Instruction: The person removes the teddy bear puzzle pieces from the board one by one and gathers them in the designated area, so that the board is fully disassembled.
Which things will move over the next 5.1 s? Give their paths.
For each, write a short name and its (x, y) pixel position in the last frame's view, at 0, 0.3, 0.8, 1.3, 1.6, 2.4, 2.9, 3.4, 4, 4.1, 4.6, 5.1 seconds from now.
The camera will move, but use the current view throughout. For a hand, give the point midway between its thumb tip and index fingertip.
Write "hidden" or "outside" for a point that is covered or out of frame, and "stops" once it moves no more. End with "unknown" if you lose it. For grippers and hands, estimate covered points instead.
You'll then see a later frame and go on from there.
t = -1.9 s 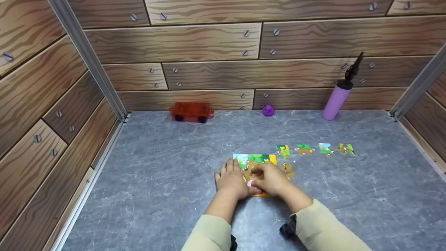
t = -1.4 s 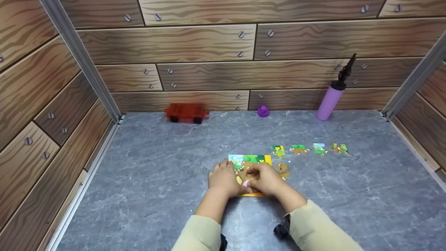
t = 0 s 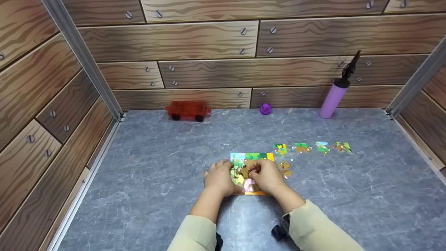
puzzle piece with brown bear arm: (244, 172) (250, 168) (279, 163) (302, 163) (307, 168) stops
right hand: (256, 174) (263, 171) (291, 164) (314, 167) (320, 170) (320, 171) (294, 176) (276, 186) stops

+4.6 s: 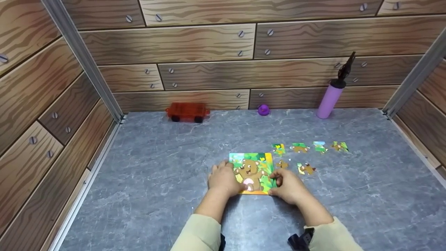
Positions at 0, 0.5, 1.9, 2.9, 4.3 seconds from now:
green leafy corner puzzle piece: (267, 185) (267, 183) (327, 164) (329, 168) (329, 169)
right hand: (274, 187) (275, 187) (334, 168) (337, 171) (263, 186)

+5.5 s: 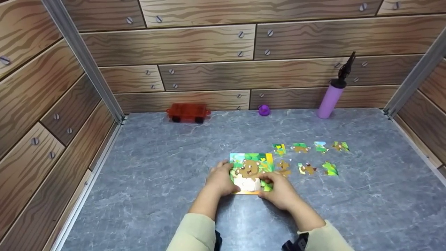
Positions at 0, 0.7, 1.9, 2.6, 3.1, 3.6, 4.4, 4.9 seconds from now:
pink and brown bear belly puzzle piece: (253, 185) (254, 184) (315, 166) (352, 164) (353, 167) stops
right hand: (264, 187) (264, 187) (323, 169) (360, 166) (362, 169) unknown

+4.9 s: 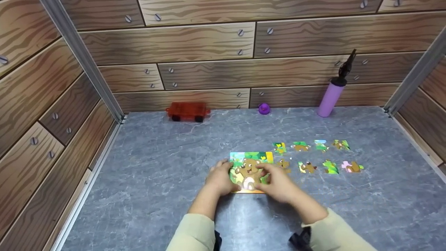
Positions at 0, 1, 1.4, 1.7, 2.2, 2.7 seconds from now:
yellow-green corner puzzle piece with bear foot: (238, 183) (239, 184) (239, 182) (239, 181) (251, 180) (282, 182)
right hand: (261, 178) (251, 185) (251, 185) (251, 185) (260, 183) (288, 185)

